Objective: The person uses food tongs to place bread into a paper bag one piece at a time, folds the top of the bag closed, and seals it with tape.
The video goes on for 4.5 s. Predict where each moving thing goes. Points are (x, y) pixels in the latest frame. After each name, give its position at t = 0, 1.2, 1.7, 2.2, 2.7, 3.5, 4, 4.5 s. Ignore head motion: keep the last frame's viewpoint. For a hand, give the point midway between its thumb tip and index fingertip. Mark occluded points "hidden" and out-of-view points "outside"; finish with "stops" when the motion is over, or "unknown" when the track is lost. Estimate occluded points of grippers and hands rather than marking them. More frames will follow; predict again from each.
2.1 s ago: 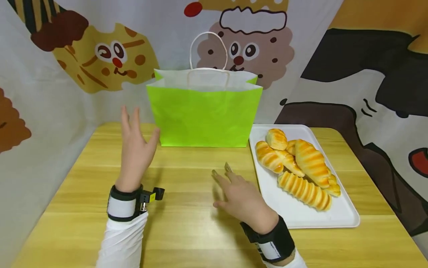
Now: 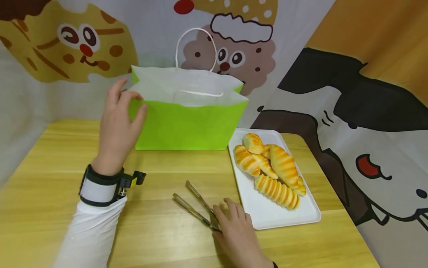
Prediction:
metal food tongs: (203, 213) (207, 211) (231, 192) (279, 194) (317, 194) (314, 199) (315, 201) (322, 194)
large striped croissant: (284, 166) (284, 166) (284, 166) (284, 166) (284, 166) (284, 162) (285, 162) (293, 147)
left hand: (144, 103) (152, 117) stops
right hand: (216, 222) (218, 218) (245, 209) (292, 213) (332, 213) (331, 216) (331, 220) (337, 212)

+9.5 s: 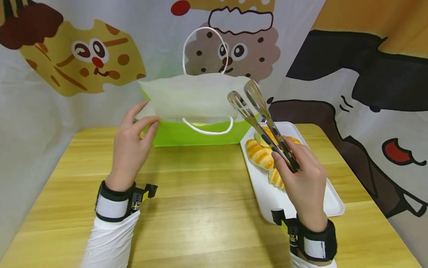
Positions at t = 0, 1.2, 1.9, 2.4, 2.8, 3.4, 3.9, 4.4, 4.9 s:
metal food tongs: (264, 127) (319, 183) (335, 212) (340, 219) (333, 219) (331, 220) (331, 221) (335, 220) (337, 219)
right hand: (281, 146) (336, 201) (350, 231) (355, 238) (349, 242) (344, 240) (347, 239) (352, 240) (356, 240)

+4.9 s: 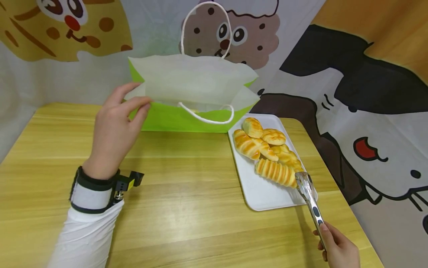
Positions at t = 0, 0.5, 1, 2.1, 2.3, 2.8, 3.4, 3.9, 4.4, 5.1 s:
metal food tongs: (313, 207) (314, 207) (317, 206) (328, 202) (329, 202) (338, 198) (338, 174) (333, 159) (301, 139) (269, 130)
long ridged spiral bread: (276, 173) (277, 172) (280, 170) (290, 162) (291, 162) (300, 152) (303, 122) (299, 103) (265, 86) (226, 85)
right hand: (327, 225) (328, 226) (330, 224) (338, 219) (340, 219) (348, 214) (347, 190) (339, 173) (307, 155) (276, 147)

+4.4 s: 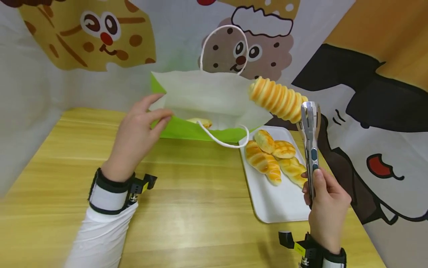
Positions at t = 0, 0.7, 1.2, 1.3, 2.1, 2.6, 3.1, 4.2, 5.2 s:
metal food tongs: (312, 151) (281, 141) (277, 140) (277, 139) (276, 139) (276, 140) (281, 140) (314, 158) (312, 179)
long ridged spiral bread: (278, 100) (241, 98) (235, 100) (234, 103) (220, 127) stops
right hand: (317, 167) (287, 158) (283, 157) (282, 157) (282, 157) (282, 156) (288, 157) (321, 173) (322, 190)

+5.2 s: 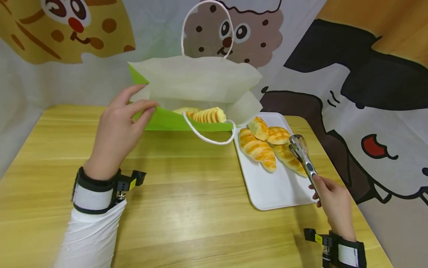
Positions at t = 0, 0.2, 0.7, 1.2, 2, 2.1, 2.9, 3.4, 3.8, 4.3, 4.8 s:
metal food tongs: (307, 165) (304, 164) (297, 155) (288, 148) (293, 145) (294, 145) (301, 141) (312, 134) (314, 128) (305, 122) (275, 123)
round crosshatched bun: (278, 136) (278, 136) (278, 136) (276, 129) (287, 123) (289, 122) (303, 116) (321, 102) (330, 92) (335, 77) (291, 78)
right hand: (317, 176) (315, 176) (305, 167) (293, 157) (299, 152) (301, 151) (308, 148) (316, 144) (319, 140) (309, 139) (281, 142)

